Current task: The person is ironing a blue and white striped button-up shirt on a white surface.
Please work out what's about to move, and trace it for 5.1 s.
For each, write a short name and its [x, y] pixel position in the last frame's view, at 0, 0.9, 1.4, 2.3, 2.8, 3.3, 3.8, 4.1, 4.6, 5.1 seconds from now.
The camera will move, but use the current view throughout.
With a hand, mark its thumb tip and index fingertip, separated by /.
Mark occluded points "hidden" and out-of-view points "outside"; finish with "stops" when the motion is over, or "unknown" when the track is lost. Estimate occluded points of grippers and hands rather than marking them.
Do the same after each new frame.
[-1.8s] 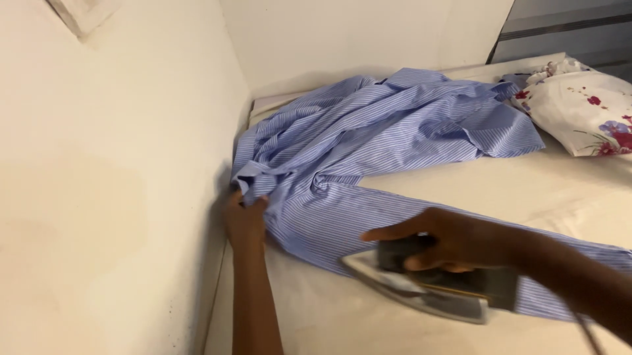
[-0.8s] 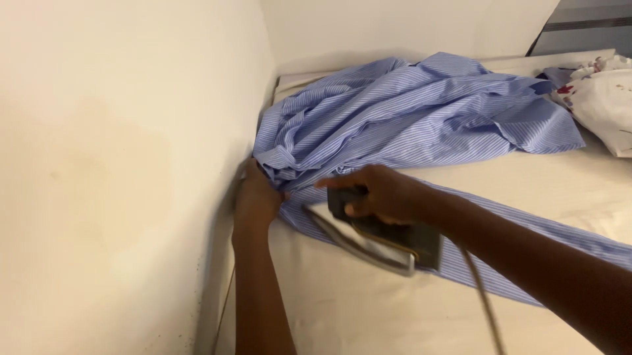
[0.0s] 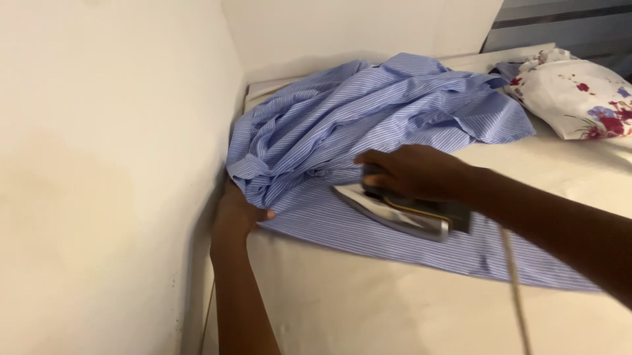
dark grey clothes iron: [407, 207] [516, 251] [619, 291] outside [601, 300] [413, 211] [352, 226] [305, 222] [354, 232] [305, 226]
left hand: [273, 210]/[232, 170] [430, 217]/[414, 185] [423, 219]/[409, 186] [426, 219]/[416, 183] [361, 211]/[353, 180] [308, 192]/[313, 170] [229, 178]/[224, 159] [225, 190]/[217, 170] [232, 190]/[214, 167] [216, 170]/[210, 156]
right hand: [366, 183]/[358, 165] [480, 194]/[514, 193] [589, 222]/[628, 233] outside [572, 256]/[596, 248] [380, 185]/[395, 171] [312, 211]/[326, 191] [261, 204]/[276, 184] [311, 220]/[327, 204] [267, 212]/[282, 195]

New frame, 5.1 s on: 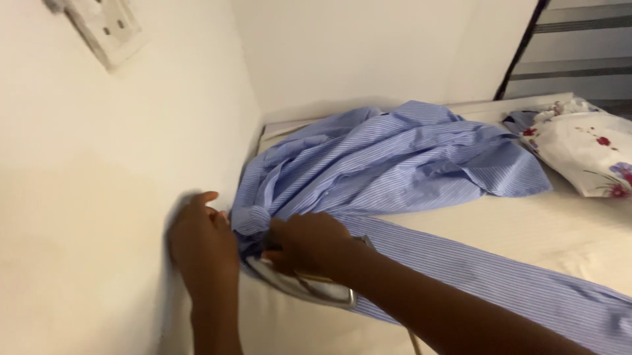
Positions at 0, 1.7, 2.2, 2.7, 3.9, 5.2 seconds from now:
blue and white striped shirt: [360, 187] [354, 196] [354, 196] [354, 196] [365, 205] [451, 135]
dark grey clothes iron: [308, 274] hidden outside outside outside outside
left hand: [219, 213]/[214, 198] [257, 278]/[258, 245] [307, 246]/[320, 219] outside/[611, 343] [273, 247]/[307, 211] [465, 117]/[433, 104]
right hand: [267, 260]/[285, 240] outside outside outside [471, 278]/[460, 261] outside

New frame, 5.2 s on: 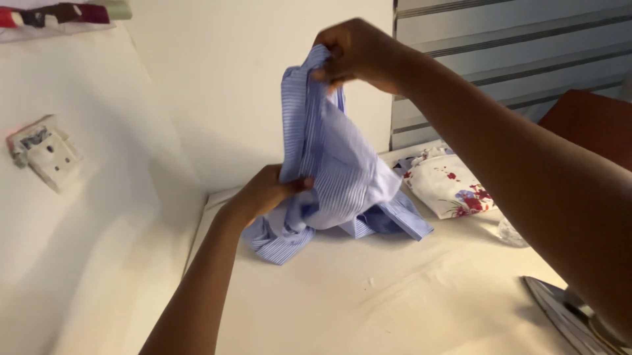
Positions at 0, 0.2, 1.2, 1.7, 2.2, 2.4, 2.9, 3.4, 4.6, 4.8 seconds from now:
blue and white striped shirt: [331, 182] [314, 180] [308, 198] [320, 209] [336, 212] stops
plastic water bottle with blue cap: [512, 232] [512, 232] [512, 232] [512, 232] [512, 232] [512, 232] [512, 232] [512, 232] [449, 170] [446, 200]
left hand: [311, 173]/[302, 165] [272, 137]/[273, 145] [235, 89]/[224, 65] [387, 188]/[383, 153] [425, 260]/[414, 237] [416, 268]/[403, 240] [365, 265]/[353, 247] [334, 262]/[329, 247] [326, 249]/[326, 243] [319, 253]/[319, 242]
right hand: [317, 75]/[313, 65] [352, 145]/[350, 101] [443, 279]/[426, 262] unknown

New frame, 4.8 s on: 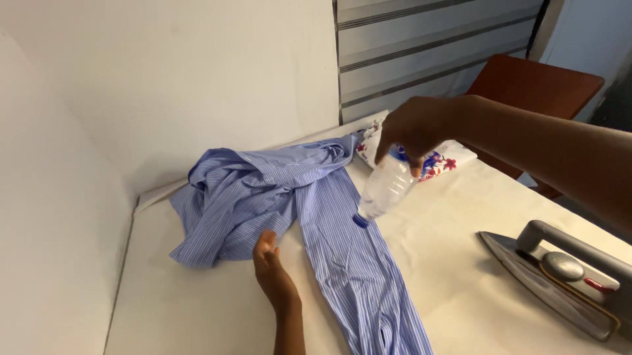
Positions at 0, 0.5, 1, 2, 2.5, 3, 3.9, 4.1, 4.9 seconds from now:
blue and white striped shirt: [281, 200] [281, 200] [281, 200] [281, 200] [281, 200] [281, 200] [281, 200] [281, 200] [269, 196]
dark grey clothes iron: [563, 278] [563, 278] [563, 278] [563, 278] [563, 278] [599, 286] [387, 233] [369, 216] [350, 206]
plastic water bottle with blue cap: [397, 173] [410, 170] [459, 219] [418, 165] [451, 161] stops
left hand: [267, 246]/[267, 233] [255, 253]/[259, 234] [256, 254]/[259, 235] [315, 237]/[305, 227] [461, 170]/[428, 155] [529, 232]/[519, 200] [327, 226]/[321, 213] [321, 218]/[319, 206] [299, 193]/[297, 180]
right hand: [416, 175]/[374, 162] [428, 188]/[395, 168] [479, 257]/[433, 232] [418, 190]/[416, 158] [443, 181]/[464, 161] [581, 260]/[559, 229] [363, 196]/[363, 187] [345, 179]/[347, 173] [322, 174]/[319, 168]

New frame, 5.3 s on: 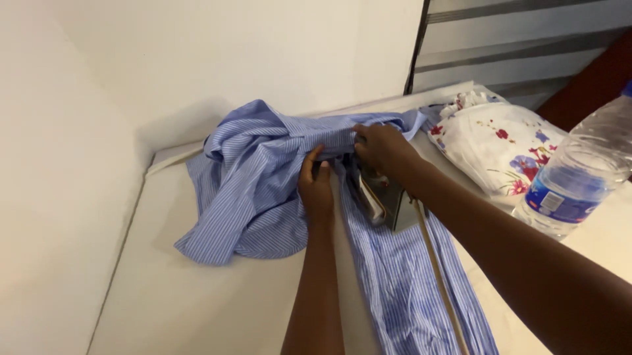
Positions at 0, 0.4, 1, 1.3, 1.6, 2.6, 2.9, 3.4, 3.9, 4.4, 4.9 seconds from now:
blue and white striped shirt: [293, 168] [292, 169] [293, 165] [292, 166] [299, 172] [289, 170] [281, 174] [294, 207] stops
dark grey clothes iron: [385, 192] [387, 197] [390, 190] [404, 237] [455, 234] [400, 274] [373, 213] [464, 328] [424, 353] outside outside
left hand: [326, 165]/[322, 146] [309, 156]/[318, 145] [311, 153]/[320, 141] [325, 155]/[320, 143] [345, 178]/[307, 131] [323, 160]/[297, 109] [317, 171]/[291, 134] [330, 270]/[310, 240] [377, 343]/[328, 301] [379, 343]/[341, 293] [367, 338]/[318, 289]
right hand: [357, 146]/[350, 131] [358, 150]/[355, 132] [363, 145]/[359, 133] [372, 190]/[362, 169] [422, 179]/[417, 160] [364, 212]/[358, 193] [348, 161]/[352, 153] [411, 269]/[400, 234] [372, 280]/[390, 257] [456, 316]/[494, 307] outside/[485, 335]

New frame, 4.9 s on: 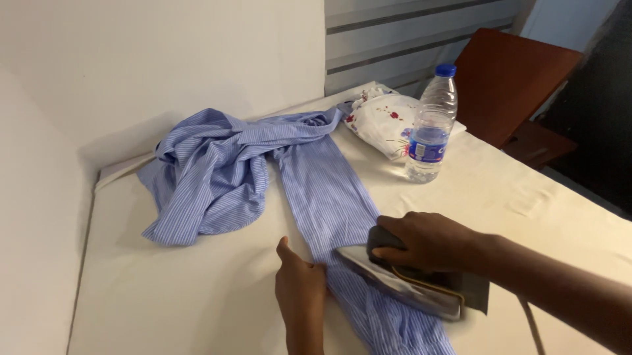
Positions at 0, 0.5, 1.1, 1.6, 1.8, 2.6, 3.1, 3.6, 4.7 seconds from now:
dark grey clothes iron: [417, 276] [346, 253] [353, 252] [357, 251] [354, 243] [358, 238] [373, 216] [361, 182] [341, 167]
left hand: [319, 266]/[278, 243] [324, 280]/[255, 260] [319, 280]/[246, 265] [316, 278]/[244, 265] [317, 279]/[243, 262] [291, 265]/[250, 242] [322, 233]/[309, 214] [340, 223]/[311, 206] [326, 213]/[317, 206]
right hand: [378, 252]/[391, 237] [306, 235]/[320, 218] [317, 233]/[329, 216] [319, 229]/[331, 212] [318, 223]/[332, 208] [324, 213]/[342, 202] [342, 190]/[360, 180] [331, 155]/[351, 154] [311, 141]/[325, 137]

